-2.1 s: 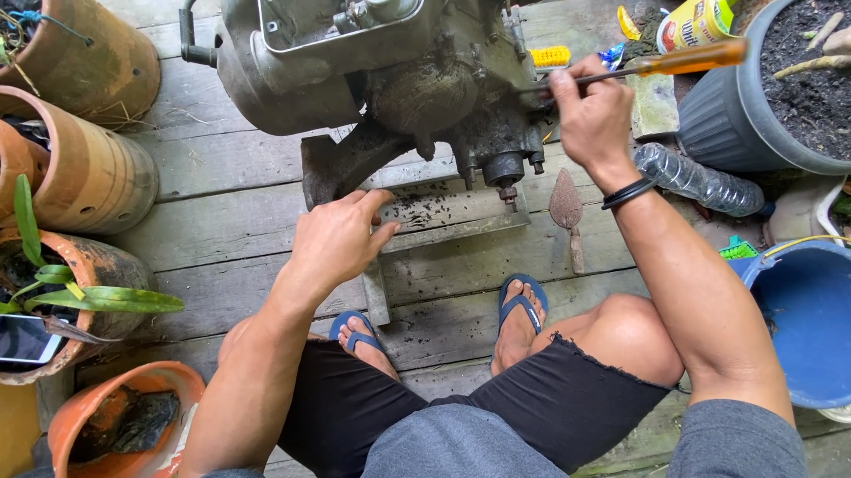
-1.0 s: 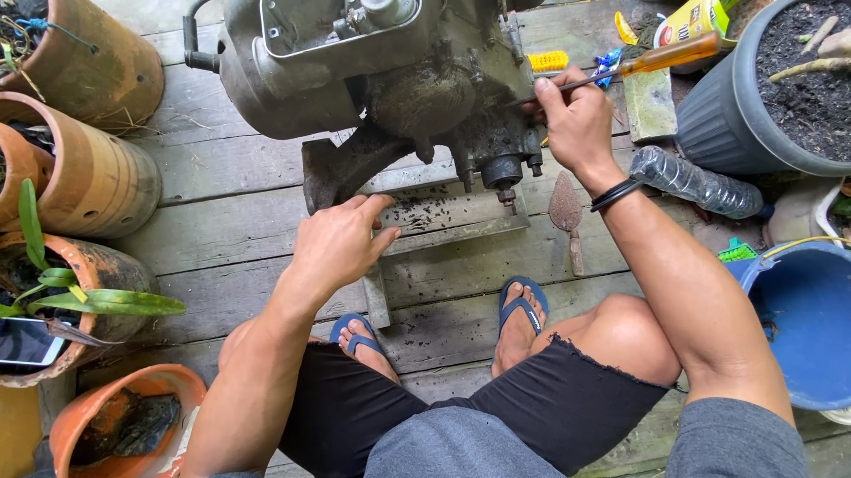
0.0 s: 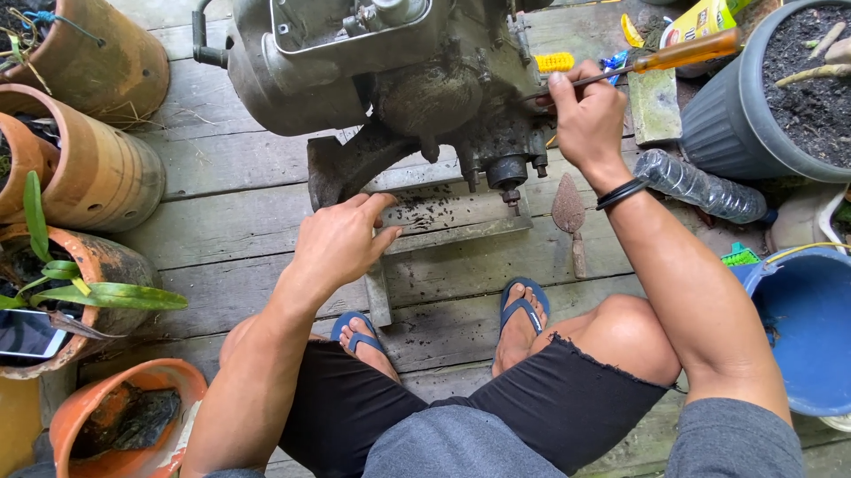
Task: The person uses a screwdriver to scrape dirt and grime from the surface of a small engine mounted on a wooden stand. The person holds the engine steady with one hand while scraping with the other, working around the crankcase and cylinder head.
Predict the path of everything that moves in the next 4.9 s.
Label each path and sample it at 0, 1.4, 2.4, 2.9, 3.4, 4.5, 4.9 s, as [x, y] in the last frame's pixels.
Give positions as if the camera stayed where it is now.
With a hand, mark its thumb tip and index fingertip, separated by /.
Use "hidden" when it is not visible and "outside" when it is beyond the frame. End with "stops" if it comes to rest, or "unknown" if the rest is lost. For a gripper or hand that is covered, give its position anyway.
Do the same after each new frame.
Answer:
orange-handled screwdriver: [628, 69] [609, 80] [579, 99] [586, 98] [631, 78] [600, 78] [623, 76]
right hand: [553, 72]/[557, 91] [539, 81]/[545, 98] [511, 97]/[520, 114] [512, 100]/[519, 116] [557, 80]/[557, 96] [529, 87]/[534, 105] [551, 82]/[552, 98]

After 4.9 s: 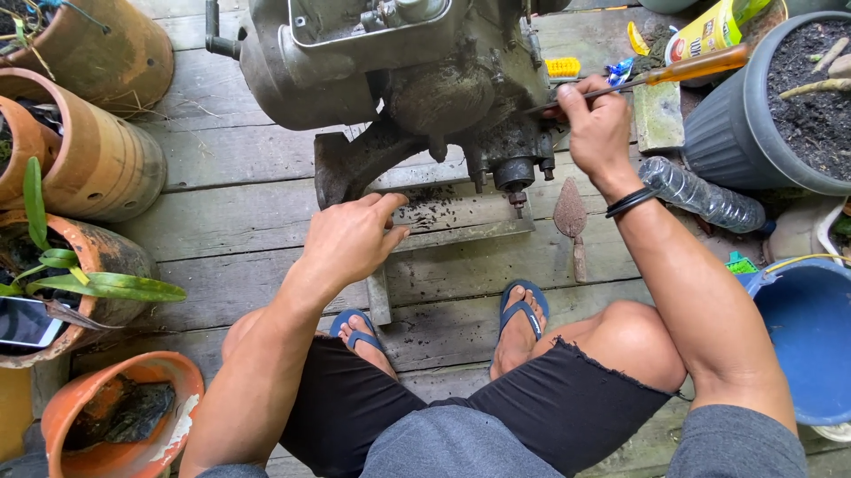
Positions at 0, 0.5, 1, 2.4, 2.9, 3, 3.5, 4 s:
orange-handled screwdriver: [634, 82] [647, 85] [609, 93] [641, 82] [604, 98] [629, 93] [589, 108] [599, 104]
right hand: [561, 86]/[562, 102] [572, 87]/[571, 103] [539, 100]/[542, 117] [569, 86]/[569, 108] [531, 109]/[535, 126] [555, 99]/[557, 116] [520, 119]/[521, 131] [531, 117]/[530, 131]

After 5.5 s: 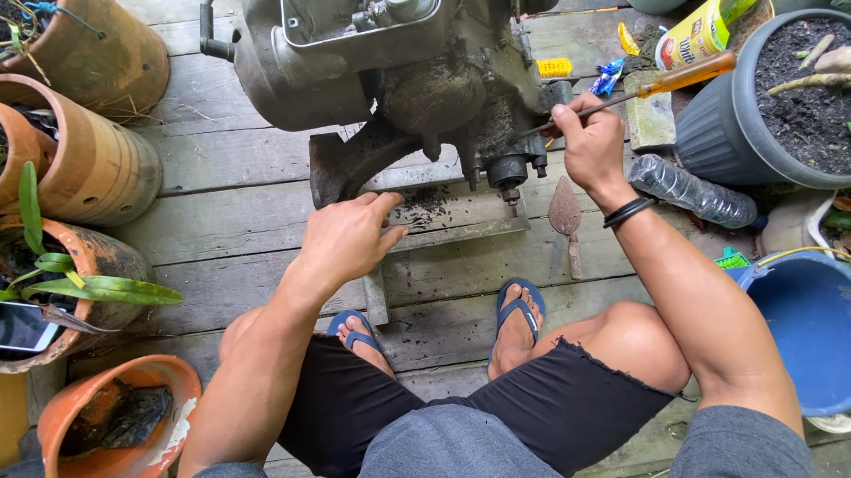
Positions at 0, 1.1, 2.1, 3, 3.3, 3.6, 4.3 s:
orange-handled screwdriver: [628, 97] [628, 99] [613, 117] [610, 125] [595, 134] [640, 114] [572, 118]
right hand: [555, 106]/[553, 123] [554, 110]/[556, 125] [541, 122]/[542, 136] [538, 127]/[541, 142] [526, 138]/[532, 154] [571, 113]/[570, 128] [503, 122]/[506, 134]

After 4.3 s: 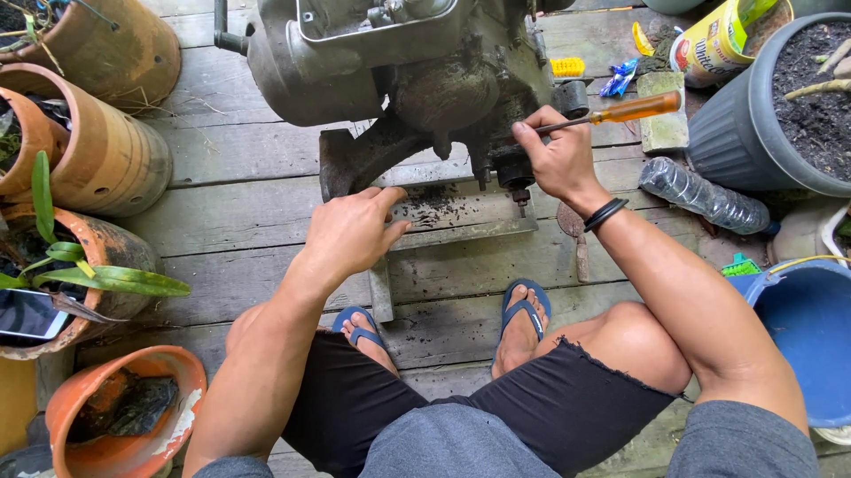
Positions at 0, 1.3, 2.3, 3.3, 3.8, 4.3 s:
orange-handled screwdriver: [585, 119] [616, 94] [585, 97] [544, 143] [530, 157] [536, 148]
right hand: [515, 122]/[518, 134] [549, 93]/[553, 114] [521, 104]/[525, 116] [492, 130]/[496, 129] stops

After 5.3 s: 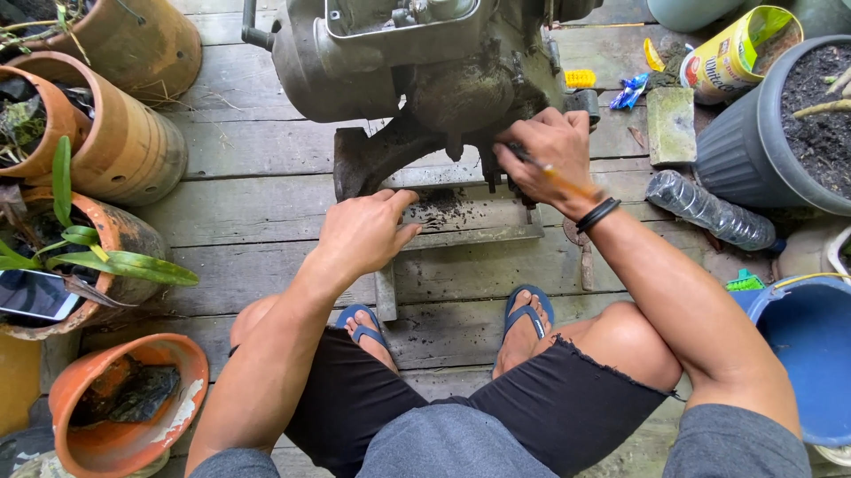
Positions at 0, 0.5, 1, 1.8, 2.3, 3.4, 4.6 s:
orange-handled screwdriver: [539, 166] [540, 163] [556, 162] [551, 148] [576, 137] [571, 141] [542, 164]
right hand: [500, 142]/[506, 142] [498, 144]/[503, 142] [511, 137]/[516, 137] [508, 137]/[509, 132] [519, 128]/[523, 124] [518, 129]/[521, 126] [496, 143]/[515, 137]

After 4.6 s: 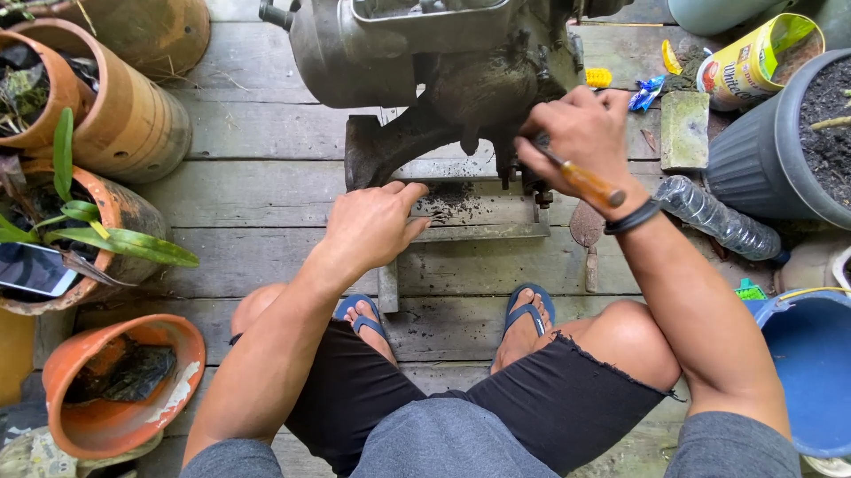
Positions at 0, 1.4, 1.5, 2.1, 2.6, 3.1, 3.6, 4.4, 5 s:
orange-handled screwdriver: [558, 163] [619, 132] [627, 133] [614, 128] [611, 132] [631, 121] [624, 135] [635, 137] [647, 138]
left hand: [429, 220]/[420, 188] [428, 223]/[427, 192] [426, 223]/[425, 193] [429, 226]/[429, 195] stops
right hand: [514, 140]/[532, 135] [549, 136]/[547, 129] [556, 131]/[556, 122] [540, 134]/[541, 125] [539, 133]/[539, 127] [555, 132]/[553, 125] [549, 141]/[545, 132] [559, 145]/[555, 134] [569, 148]/[565, 138]

